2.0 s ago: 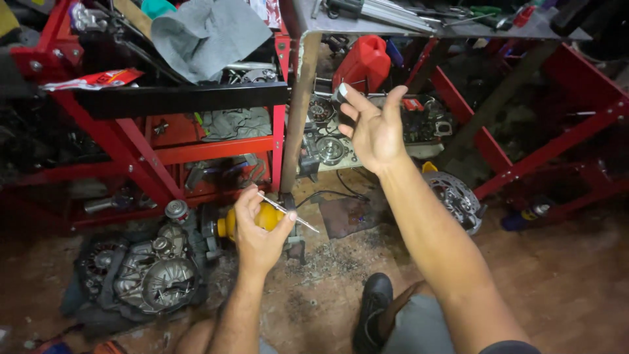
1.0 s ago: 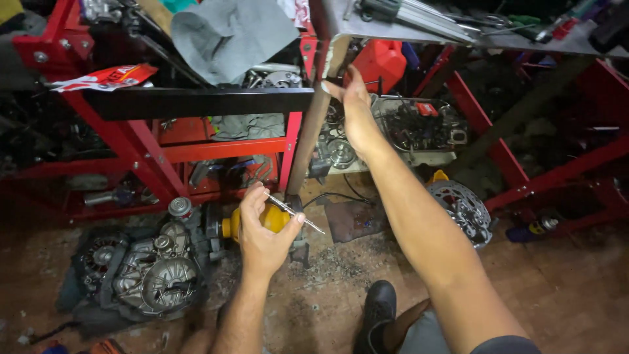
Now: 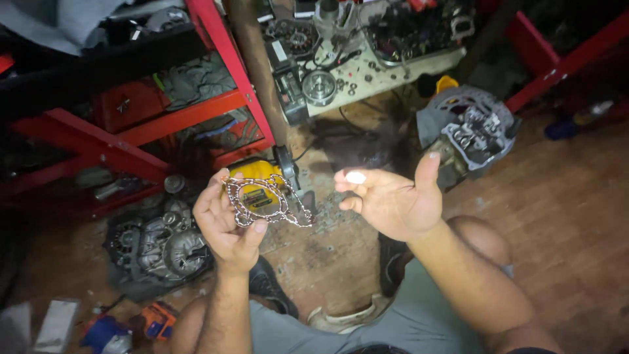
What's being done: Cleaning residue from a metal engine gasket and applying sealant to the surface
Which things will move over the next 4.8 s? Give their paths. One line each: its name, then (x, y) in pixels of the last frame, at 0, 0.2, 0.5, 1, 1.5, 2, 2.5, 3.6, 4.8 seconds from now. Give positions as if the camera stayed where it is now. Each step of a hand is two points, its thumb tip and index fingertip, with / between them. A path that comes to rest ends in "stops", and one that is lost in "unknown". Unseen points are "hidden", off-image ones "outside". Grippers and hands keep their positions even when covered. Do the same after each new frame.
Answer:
copper engine gasket: (267, 202) (275, 202) (280, 202) (284, 201) (308, 195) (313, 184) (313, 170) (315, 161) (315, 151)
left hand: (266, 224)/(214, 187) (272, 228)/(222, 187) (277, 228)/(228, 185) (286, 235)/(230, 194) (298, 214)/(295, 205) (303, 206)/(299, 211) (287, 193)/(296, 201) (315, 193)/(315, 196) (326, 180)/(326, 186)
right hand: (437, 160)/(352, 177) (436, 167)/(352, 185) (437, 167)/(352, 182) (349, 207)/(330, 206) (336, 213)/(339, 214) (347, 187)/(355, 200) (364, 166)/(349, 156) (342, 184)/(350, 192) (338, 181)/(343, 182)

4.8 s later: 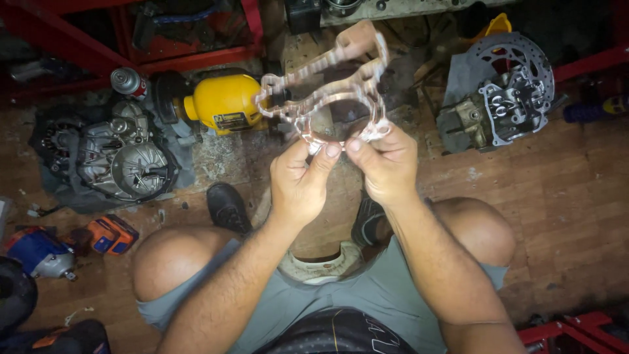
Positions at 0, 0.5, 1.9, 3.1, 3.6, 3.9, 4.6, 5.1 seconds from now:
copper engine gasket: (329, 93) (340, 92) (64, 184) (298, 94) (305, 101) (308, 108) (317, 133) (321, 143)
left hand: (338, 144)/(335, 150) (326, 134)/(333, 138) (126, 187)/(114, 184) (281, 99)/(286, 113) (284, 96)/(287, 109) (300, 104)/(299, 110) (311, 122)/(306, 144) (318, 141)/(302, 155)
right hand: (350, 143)/(356, 145) (359, 127)/(362, 142) (134, 213)/(112, 215) (320, 95)/(326, 103) (316, 96)/(324, 99) (312, 106)/(322, 109) (324, 142)/(334, 132) (316, 154)/(332, 153)

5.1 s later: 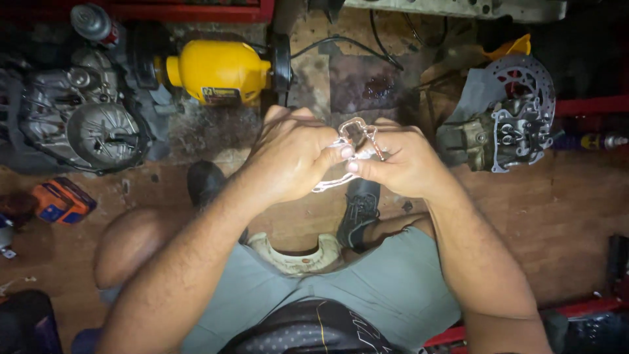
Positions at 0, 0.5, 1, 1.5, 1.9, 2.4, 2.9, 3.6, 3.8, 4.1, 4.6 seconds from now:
copper engine gasket: (349, 152) (345, 161) (339, 165) (341, 155) (342, 160) (341, 163) (338, 164) (338, 155) stops
left hand: (347, 150)/(325, 160) (347, 154)/(327, 171) (337, 148)/(325, 163) (338, 148)/(326, 142) (340, 153)/(330, 159) (338, 153)/(326, 155) (340, 155)/(327, 155) (333, 151)/(323, 153) (334, 154)/(322, 156) (330, 147)/(314, 154) (332, 143)/(322, 152)
right hand: (342, 164)/(358, 164) (337, 169)/(354, 168) (335, 164)/(347, 169) (349, 151)/(361, 158) (356, 141)/(361, 145) (350, 140)/(359, 146) (347, 147)/(354, 147) (348, 154)/(351, 146) (345, 148)/(352, 144) (352, 144)/(352, 145) (353, 145)/(356, 152)

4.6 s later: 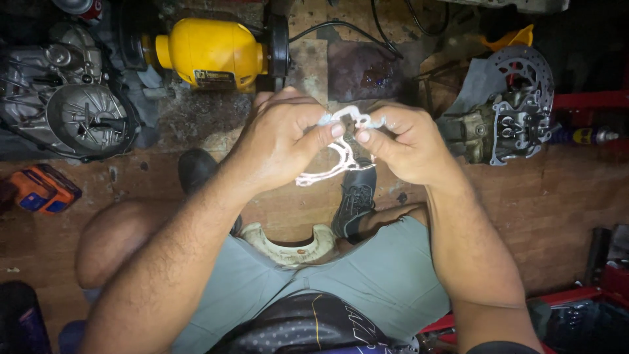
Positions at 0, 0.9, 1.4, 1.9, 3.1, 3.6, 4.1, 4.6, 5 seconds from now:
copper engine gasket: (342, 146) (336, 146) (340, 154) (341, 150) (369, 141) (356, 148) (351, 152) (349, 155) (344, 150)
left hand: (337, 131)/(325, 141) (327, 114)/(307, 123) (339, 127)/(305, 143) (337, 122)/(302, 140) (347, 123)/(333, 141) (347, 147)/(329, 147) (341, 151)/(320, 150) (338, 152)/(321, 153) (339, 148)/(327, 147)
right hand: (358, 134)/(360, 142) (373, 142)/(379, 136) (364, 139)/(371, 138) (368, 137)/(370, 131) (385, 125)/(391, 130) (360, 137)/(371, 135) (362, 139)/(367, 142) (370, 133)/(373, 140) (359, 135)/(364, 138)

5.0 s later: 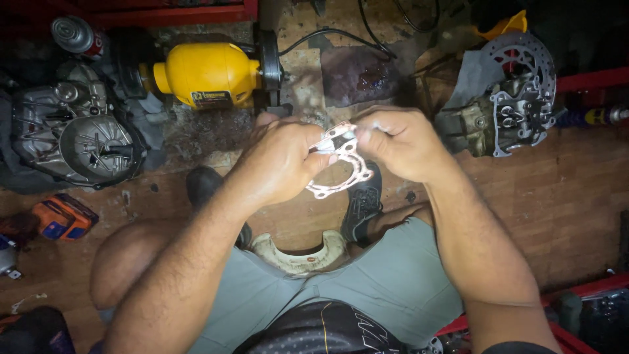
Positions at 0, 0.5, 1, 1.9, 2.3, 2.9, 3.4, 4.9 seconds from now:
copper engine gasket: (338, 159) (346, 133) (364, 110) (368, 41) (355, 29) (363, 18) (370, 3) (362, 10)
left hand: (333, 158)/(321, 157) (331, 142)/(316, 142) (343, 132)/(336, 132) (360, 91)/(358, 91) (368, 87)/(358, 93) (360, 78)/(357, 80) (348, 71)/(353, 80) (366, 89)/(348, 103)
right hand: (351, 143)/(356, 145) (370, 124)/(369, 128) (399, 90)/(395, 116) (356, 97)/(362, 105) (369, 69)/(368, 77) (392, 57)/(377, 72) (367, 76)/(353, 92) (429, 75)/(417, 105)

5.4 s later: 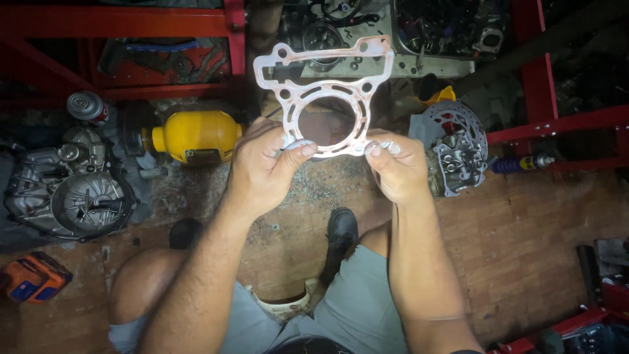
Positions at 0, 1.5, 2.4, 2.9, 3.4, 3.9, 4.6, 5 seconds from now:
copper engine gasket: (324, 98) (336, 99) (334, 100) (329, 96) (328, 101) (329, 109) (336, 120) (339, 127)
left hand: (317, 142)/(303, 153) (318, 137)/(319, 146) (320, 133)/(311, 143) (315, 131)/(304, 147) (312, 130)/(299, 145) (307, 140)/(299, 150) (321, 147)/(307, 158) (324, 154)/(305, 165)
right hand: (367, 148)/(361, 148) (350, 137)/(351, 161) (352, 121)/(344, 131) (351, 133)/(349, 153) (330, 142)/(334, 145) (343, 141)/(349, 133) (370, 134)/(366, 148) (371, 141)/(373, 152)

